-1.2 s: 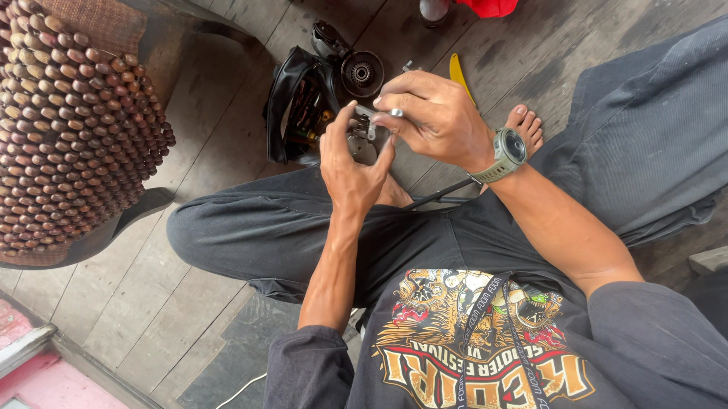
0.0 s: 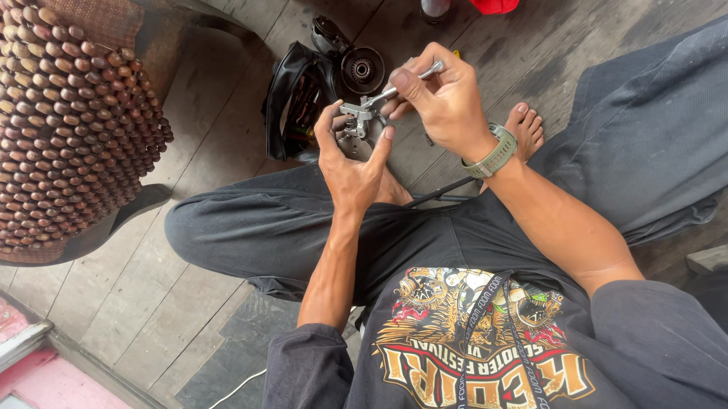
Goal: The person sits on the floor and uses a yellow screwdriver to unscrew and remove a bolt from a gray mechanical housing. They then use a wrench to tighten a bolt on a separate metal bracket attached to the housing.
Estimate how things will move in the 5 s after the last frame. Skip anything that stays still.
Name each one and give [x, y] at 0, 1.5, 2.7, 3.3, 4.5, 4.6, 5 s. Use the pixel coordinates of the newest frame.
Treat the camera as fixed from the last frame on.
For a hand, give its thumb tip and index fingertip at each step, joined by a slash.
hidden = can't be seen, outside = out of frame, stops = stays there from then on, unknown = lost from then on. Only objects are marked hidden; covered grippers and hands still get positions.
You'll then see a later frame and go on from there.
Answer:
gray mechanical housing with metal bracket: [359, 130] [354, 132] [377, 138] stops
silver wrench: [403, 84] [419, 122] [406, 94] [405, 97] [396, 99] stops
left hand: [388, 132]/[341, 104] [390, 136]/[340, 101] [401, 152]/[376, 111] [399, 154]/[377, 113] [401, 156]/[373, 112] stops
right hand: [396, 74]/[412, 81] [413, 132]/[424, 123] [400, 107]/[392, 100] [399, 108]/[392, 103] [405, 100]/[392, 95] [401, 101]/[391, 97] [400, 105]/[389, 100]

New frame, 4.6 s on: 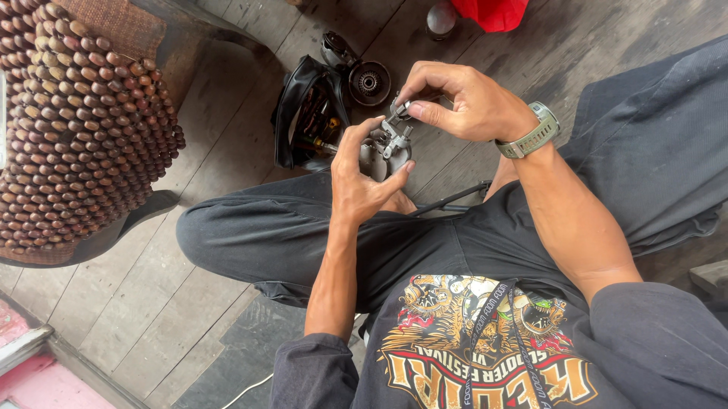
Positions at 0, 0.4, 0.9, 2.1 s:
gray mechanical housing with metal bracket: [386, 148] [386, 149] [384, 147] [405, 159]
silver wrench: [404, 108] [404, 110] [398, 109] [426, 87]
left hand: [408, 164]/[382, 121] [410, 167]/[383, 123] [408, 161]/[379, 117] [422, 166]/[407, 130]
right hand: [409, 110]/[400, 106] [408, 113]/[397, 109] [405, 115]/[391, 101] [417, 73]/[415, 69]

